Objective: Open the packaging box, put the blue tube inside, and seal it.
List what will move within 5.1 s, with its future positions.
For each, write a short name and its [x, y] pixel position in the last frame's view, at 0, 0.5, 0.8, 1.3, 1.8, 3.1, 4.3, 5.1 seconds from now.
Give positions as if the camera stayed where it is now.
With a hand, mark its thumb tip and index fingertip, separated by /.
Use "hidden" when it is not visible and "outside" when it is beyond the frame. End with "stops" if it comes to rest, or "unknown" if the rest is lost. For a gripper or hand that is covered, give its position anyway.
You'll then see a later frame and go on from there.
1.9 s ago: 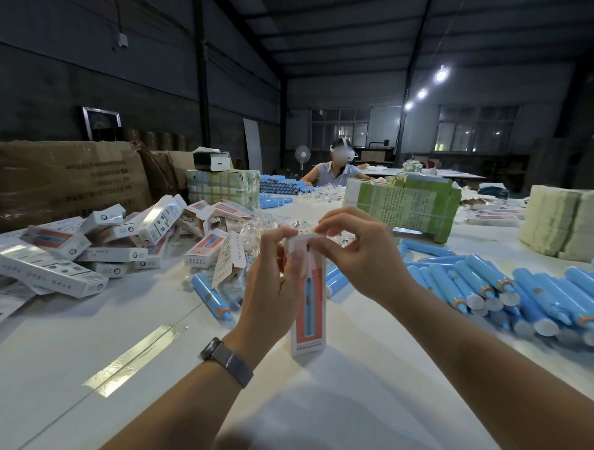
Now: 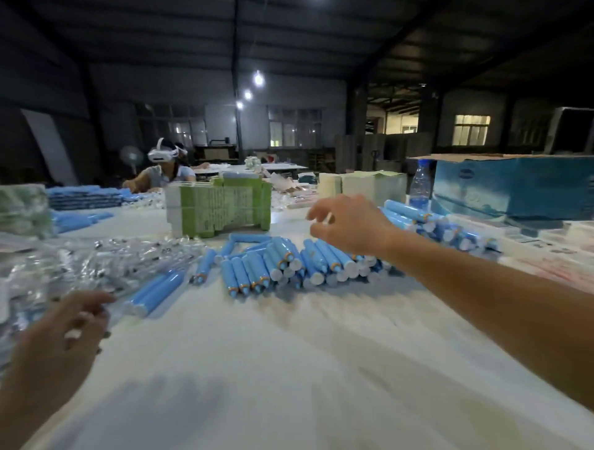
white and pink packaging box: outside outside outside outside [73, 279] [85, 310] [6, 302] outside
blue tube: [229, 276] [229, 276] [229, 276] [229, 276] [229, 276] [204, 236] hidden hidden

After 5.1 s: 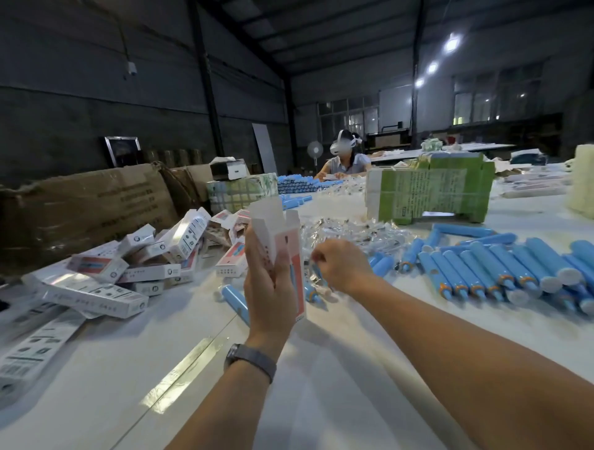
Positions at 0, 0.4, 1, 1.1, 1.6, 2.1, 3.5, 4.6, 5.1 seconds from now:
white and pink packaging box: [283, 264] [310, 261] [354, 286] [358, 288] [363, 294] [365, 299] [380, 299] [376, 298] outside
brush head in clear wrapper: [316, 262] [337, 188] hidden hidden hidden hidden hidden hidden hidden
left hand: [283, 247]/[254, 218] [313, 251]/[288, 218] [346, 257]/[330, 226] [349, 259]/[341, 231] [351, 263]/[349, 236] [354, 263]/[346, 236] [371, 266]/[367, 227] [358, 259]/[354, 230] unknown
right hand: [320, 255]/[313, 257] [358, 161]/[354, 156] [358, 235]/[353, 203] [361, 238]/[365, 209] [364, 243]/[366, 233] [364, 243]/[360, 225] [373, 231]/[364, 231] [352, 262]/[357, 221] unknown

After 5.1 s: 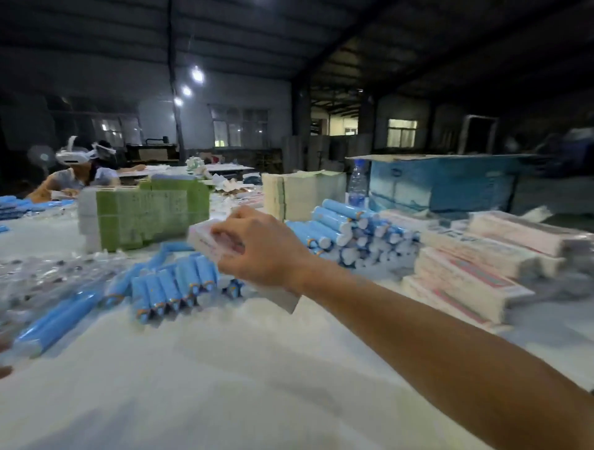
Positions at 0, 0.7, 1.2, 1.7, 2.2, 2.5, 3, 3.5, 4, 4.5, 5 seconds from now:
white and pink packaging box: [301, 283] [489, 232] hidden hidden hidden hidden hidden hidden hidden hidden hidden
blue tube: [140, 297] [140, 297] [140, 297] [140, 297] [140, 297] [140, 297] [140, 297] [140, 290] [139, 284] [139, 277] outside

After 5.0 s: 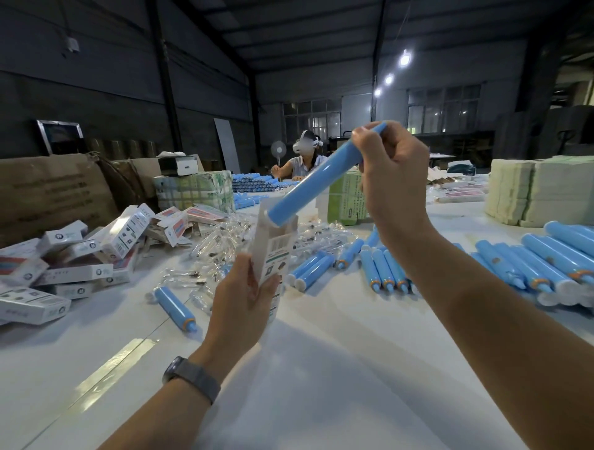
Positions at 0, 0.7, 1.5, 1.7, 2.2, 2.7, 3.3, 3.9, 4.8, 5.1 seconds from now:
white and pink packaging box: [274, 260] [280, 254] [227, 247] [222, 245] [235, 247] [270, 249] [270, 252] [265, 266] [262, 281] [261, 284]
blue tube: [323, 176] [294, 205] hidden hidden hidden hidden hidden hidden hidden hidden
brush head in clear wrapper: hidden hidden hidden [269, 263] [269, 196] [299, 197] [295, 205] hidden hidden hidden
left hand: [272, 276]/[255, 276] [287, 280]/[270, 276] [246, 264]/[229, 267] [243, 263]/[228, 263] [251, 266]/[236, 265] [273, 275]/[256, 275] [277, 278]/[259, 280] [277, 272]/[265, 270] [252, 251]/[259, 225] [257, 254]/[266, 231]
right hand: [357, 131]/[352, 146] [285, 207]/[292, 189] [287, 256]/[281, 238] [275, 263]/[264, 252] [289, 193]/[280, 184] [302, 194]/[295, 165] [286, 215]/[303, 183] [280, 230]/[277, 214] [279, 239]/[278, 212] [283, 241]/[281, 215]

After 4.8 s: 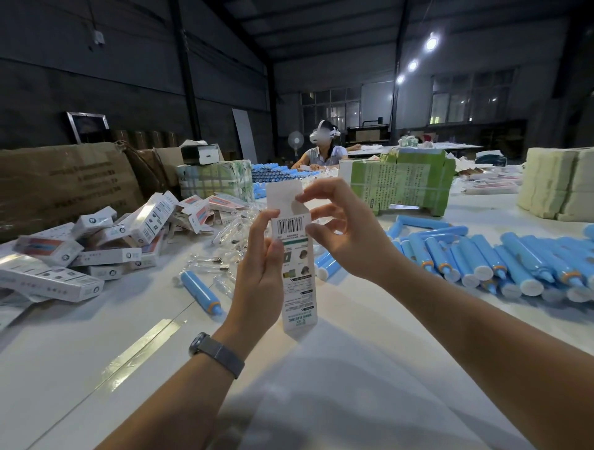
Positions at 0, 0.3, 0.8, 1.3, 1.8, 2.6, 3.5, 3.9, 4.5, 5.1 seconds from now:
white and pink packaging box: [295, 264] [296, 267] [301, 274] [307, 276] [307, 274] [308, 276] [306, 277] [306, 271] hidden hidden
left hand: [279, 237]/[286, 211] [283, 240]/[294, 217] [281, 239]/[286, 214] [292, 244]/[293, 217] [294, 246]/[289, 215] [295, 247]/[295, 216] [293, 245]/[290, 220] [276, 240]/[282, 215] unknown
right hand: [305, 226]/[306, 198] [309, 227]/[309, 201] [304, 221]/[291, 206] [299, 220]/[299, 212] [305, 213]/[314, 201] [315, 211]/[314, 209] [304, 229]/[309, 212] [290, 261]/[283, 196] unknown

